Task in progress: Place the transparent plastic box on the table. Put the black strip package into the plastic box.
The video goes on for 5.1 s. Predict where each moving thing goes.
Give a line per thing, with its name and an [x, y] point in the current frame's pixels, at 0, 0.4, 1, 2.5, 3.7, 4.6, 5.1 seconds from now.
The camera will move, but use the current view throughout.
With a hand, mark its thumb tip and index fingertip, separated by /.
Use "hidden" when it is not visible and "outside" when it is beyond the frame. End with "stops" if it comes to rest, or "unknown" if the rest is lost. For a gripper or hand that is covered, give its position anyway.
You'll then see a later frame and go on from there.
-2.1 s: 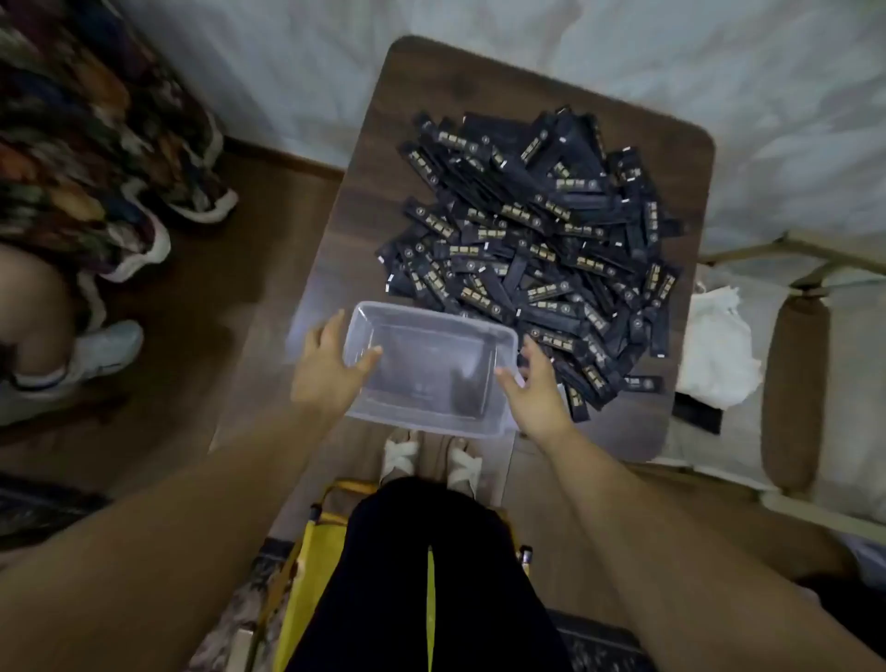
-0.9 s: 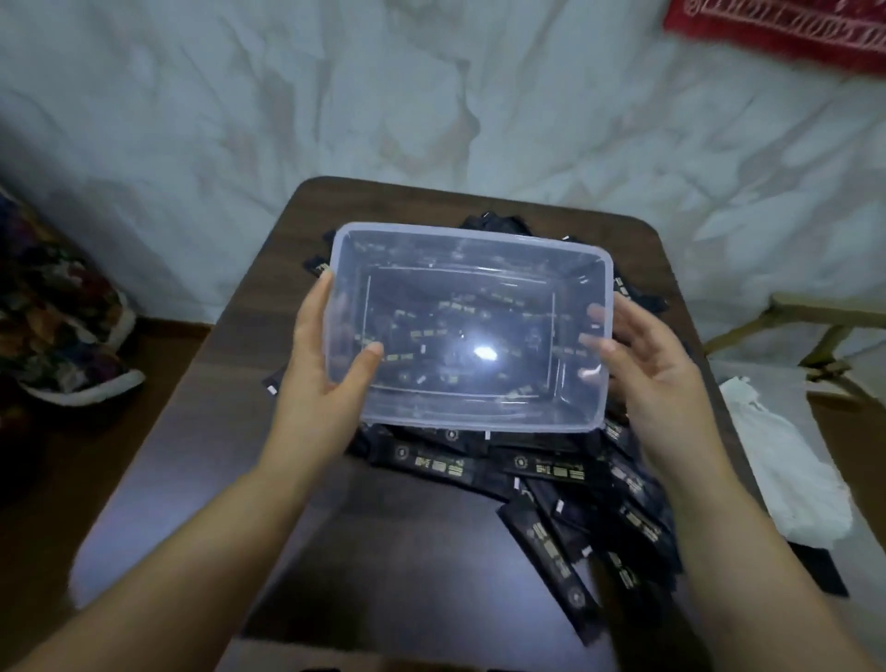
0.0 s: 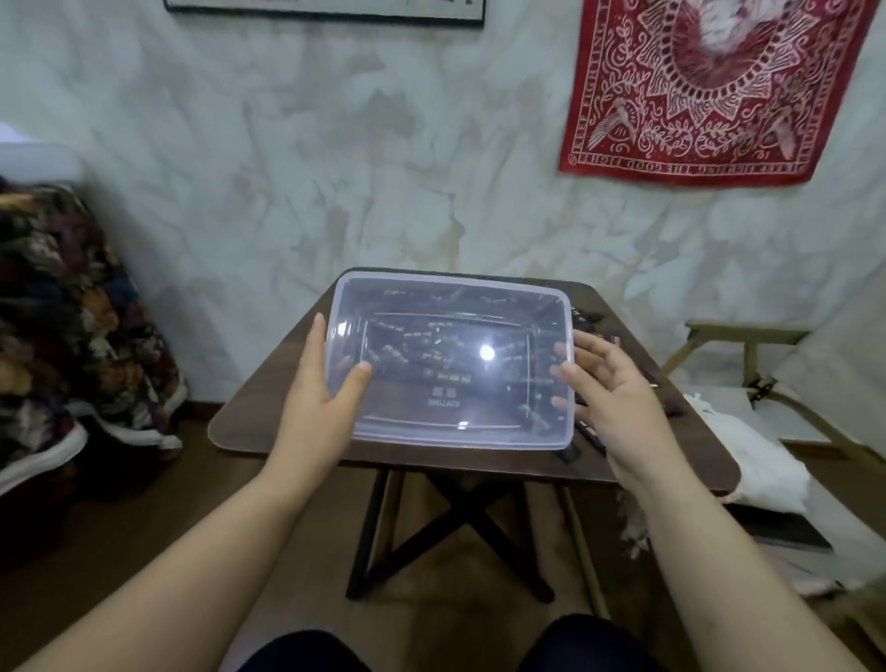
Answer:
transparent plastic box: [450, 360] [424, 372] [415, 361] [407, 347] [448, 349] stops
bunch of black coffee sachets: hidden hidden hidden [541, 375] [495, 301] [412, 390] [420, 413]
left hand: [366, 357]/[320, 304] [330, 372]/[309, 328] [315, 352]/[302, 317] [311, 332]/[300, 304] [363, 342]/[346, 311] [371, 378]/[350, 333] [371, 379]/[349, 338]
right hand: [564, 358]/[569, 328] [527, 368]/[531, 338] [563, 415]/[571, 385] [520, 392]/[535, 349] [479, 299]/[479, 297] [406, 391]/[415, 381] [408, 409]/[405, 387]

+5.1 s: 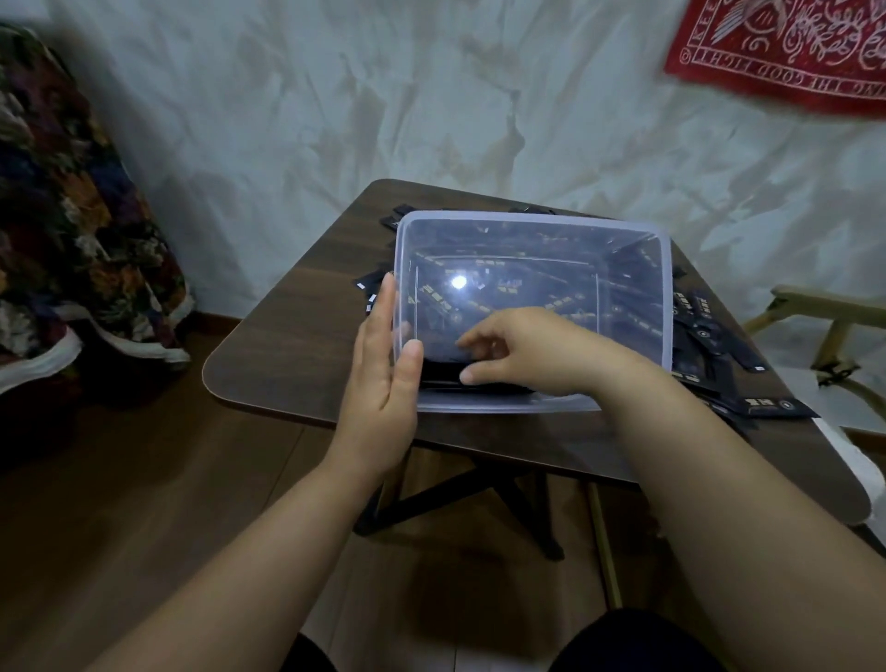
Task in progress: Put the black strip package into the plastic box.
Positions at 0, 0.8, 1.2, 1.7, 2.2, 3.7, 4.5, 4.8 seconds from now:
transparent plastic box: [533, 312] [536, 316] [537, 316] [534, 313] [534, 314] [529, 313] [518, 312] [504, 304]
bunch of black coffee sachets: [468, 378] [469, 375] [481, 346] [447, 325] [445, 329] [431, 325] [413, 325] [411, 322]
left hand: [417, 336]/[392, 275] [413, 339]/[393, 277] [417, 339]/[397, 272] [414, 339]/[395, 269] [414, 343]/[398, 272] [414, 343]/[392, 275] [399, 336]/[378, 277] [394, 328]/[369, 269]
right hand: [455, 373]/[451, 341] [473, 384]/[448, 362] [477, 344]/[463, 322] [432, 313]/[446, 299] [435, 313]/[460, 305] [409, 317]/[435, 286] [523, 335]/[521, 309] [646, 414]/[678, 359]

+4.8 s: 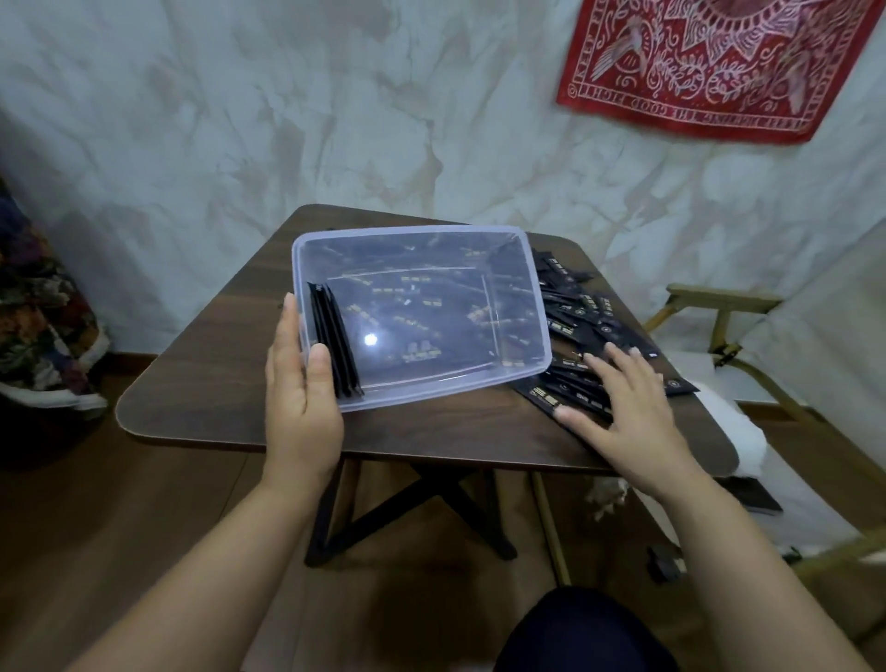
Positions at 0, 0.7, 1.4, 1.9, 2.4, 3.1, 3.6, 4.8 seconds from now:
transparent plastic box: [421, 316] [422, 312] [416, 311] [430, 314] [479, 230] [498, 237] [496, 230] [502, 235]
bunch of black coffee sachets: [334, 339] [337, 339] [333, 339] [344, 336] [406, 240] [429, 246] [429, 239] [432, 239]
bunch of black coffee sachets: [581, 389] [571, 365] [577, 332] [602, 287] [627, 242] [514, 217] [495, 237] [464, 253]
left hand: [316, 347]/[289, 292] [311, 335]/[284, 286] [303, 334]/[277, 286] [312, 326]/[287, 280] [386, 229]/[375, 185] [416, 242]/[410, 205] [421, 239]/[415, 199] [427, 246]/[423, 206]
right hand: [556, 404]/[582, 353] [535, 394]/[548, 333] [567, 344]/[574, 332] [581, 274]/[585, 274] [617, 221]/[617, 228] [507, 197]/[514, 202] [476, 239]/[493, 233] [446, 249]/[447, 248]

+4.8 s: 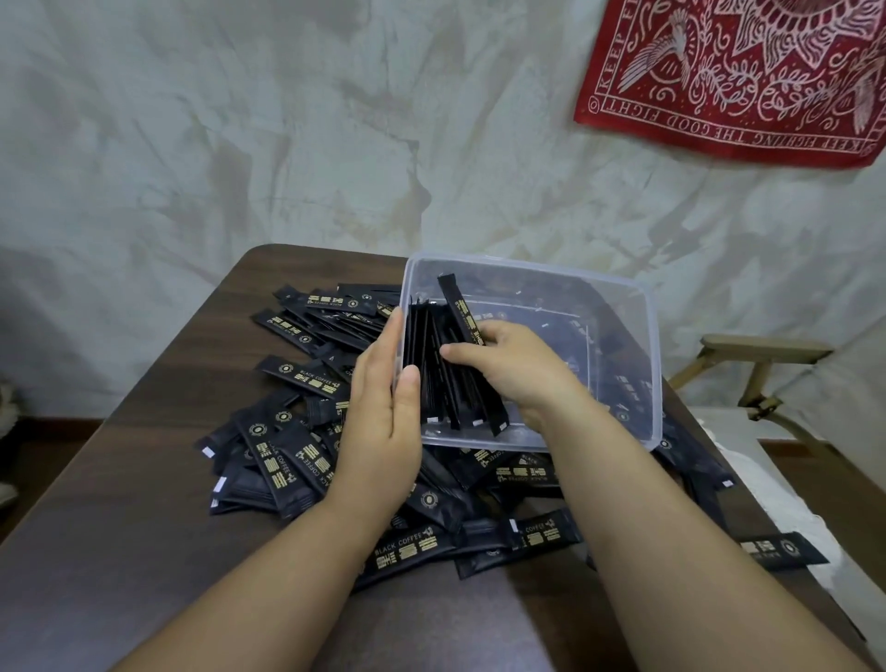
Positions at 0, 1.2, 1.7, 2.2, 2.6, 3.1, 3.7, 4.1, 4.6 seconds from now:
bunch of black coffee sachets: [467, 355] [465, 355] [468, 358] [478, 358] [485, 377] stops
right hand: [441, 348]/[442, 342] [423, 350]/[436, 339] [443, 350]/[446, 338] [464, 347]/[476, 346] [463, 348]/[464, 342] [455, 353]/[454, 337] [464, 346]/[473, 335] [472, 362]/[468, 344] [486, 371]/[470, 359]

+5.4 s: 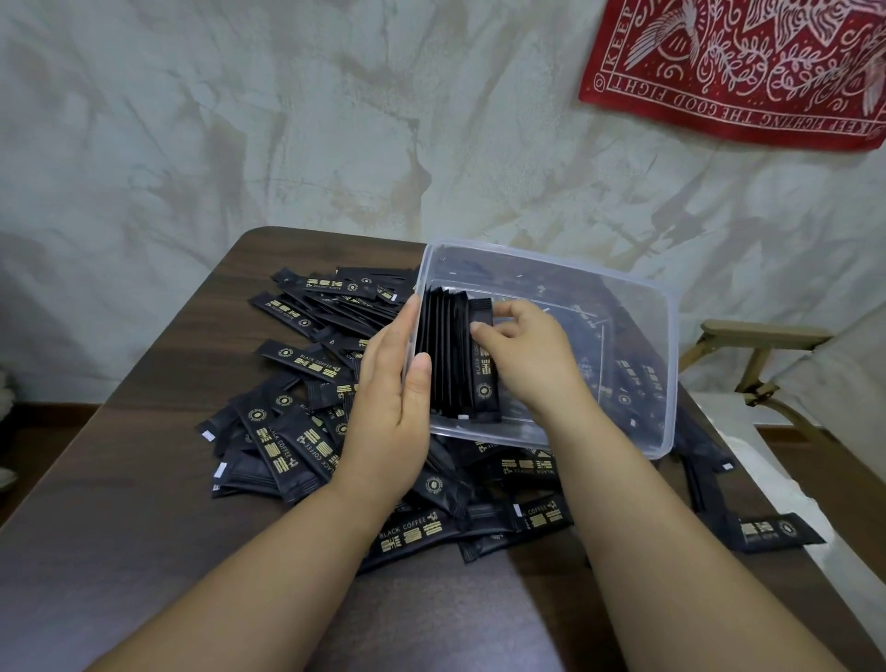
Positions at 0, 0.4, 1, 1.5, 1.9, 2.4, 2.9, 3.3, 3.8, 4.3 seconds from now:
transparent plastic box: [544, 349] [546, 349] [550, 355] [531, 322] [502, 326] [494, 319] [480, 310] [457, 300] [436, 298] [447, 303]
bunch of black coffee sachets: [435, 348] [436, 349] [438, 352] [404, 331] [381, 332] [377, 328] [365, 329] [350, 329] [335, 332] [345, 336]
bunch of black coffee sachets: [471, 356] [469, 356] [466, 361] [433, 335] [412, 338] [407, 335] [400, 330] [382, 325] [369, 329] [378, 333]
bunch of black coffee sachets: hidden hidden hidden hidden hidden hidden [516, 493] [516, 493] [517, 490] [513, 467]
left hand: [424, 356]/[420, 299] [424, 358]/[420, 298] [436, 340]/[403, 279] [394, 330]/[384, 266] [376, 333]/[358, 270] [374, 331]/[353, 269] [356, 327]/[330, 269] [335, 316]/[305, 262] [319, 319]/[282, 268] [330, 320]/[296, 270]
right hand: [470, 317]/[478, 306] [468, 315]/[481, 305] [449, 341]/[460, 322] [418, 315]/[432, 271] [389, 321]/[414, 278] [383, 317]/[398, 264] [403, 314]/[409, 304] [450, 332]/[439, 306] [485, 548]/[475, 424] [480, 505]/[472, 406]

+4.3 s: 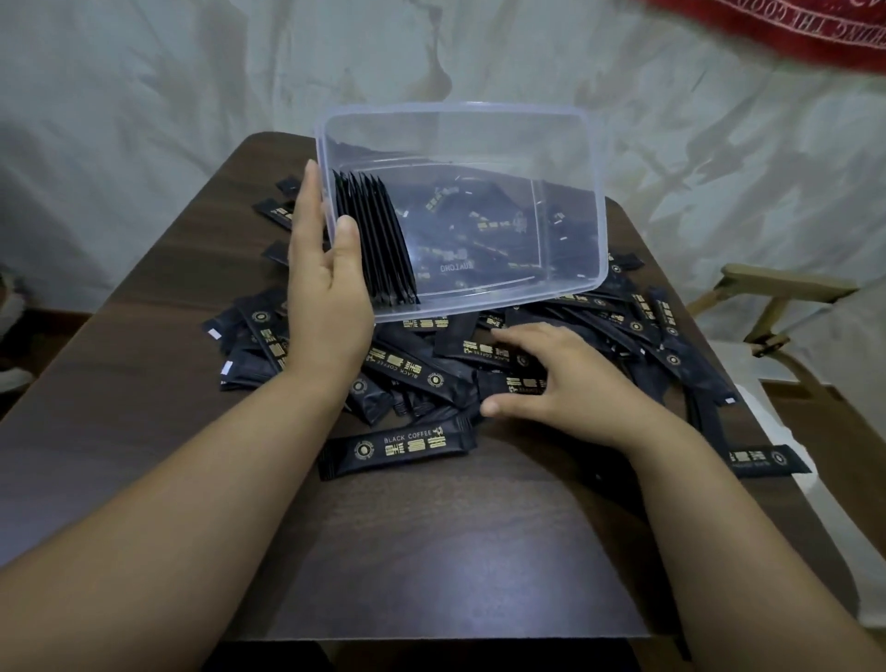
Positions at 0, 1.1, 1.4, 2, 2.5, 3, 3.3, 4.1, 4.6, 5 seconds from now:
transparent plastic box: [464, 209] [463, 216] [469, 209] [466, 214] [466, 217] [471, 216] [472, 214] [479, 215] stops
bunch of black coffee sachets: [354, 238] [359, 236] [361, 230] [360, 231] [360, 234] [367, 228] stops
bunch of black coffee sachets: [519, 378] [654, 217] [554, 268] [634, 248] [550, 272] [593, 220] [538, 88] [446, 238] [451, 235] [438, 241]
left hand: [339, 218]/[304, 161] [345, 222]/[310, 160] [350, 209]/[319, 142] [349, 220]/[321, 155] [346, 222]/[316, 158] [360, 220]/[332, 150] [362, 215]/[330, 147] [362, 221]/[333, 153] stops
right hand: [483, 411]/[480, 324] [597, 201]/[642, 185] [497, 268]/[553, 217] [570, 240]/[623, 219] [485, 297]/[523, 263] [551, 214]/[569, 202] [499, 86]/[518, 75] [426, 237]/[438, 234] [440, 228]/[435, 219] [417, 220]/[422, 219]

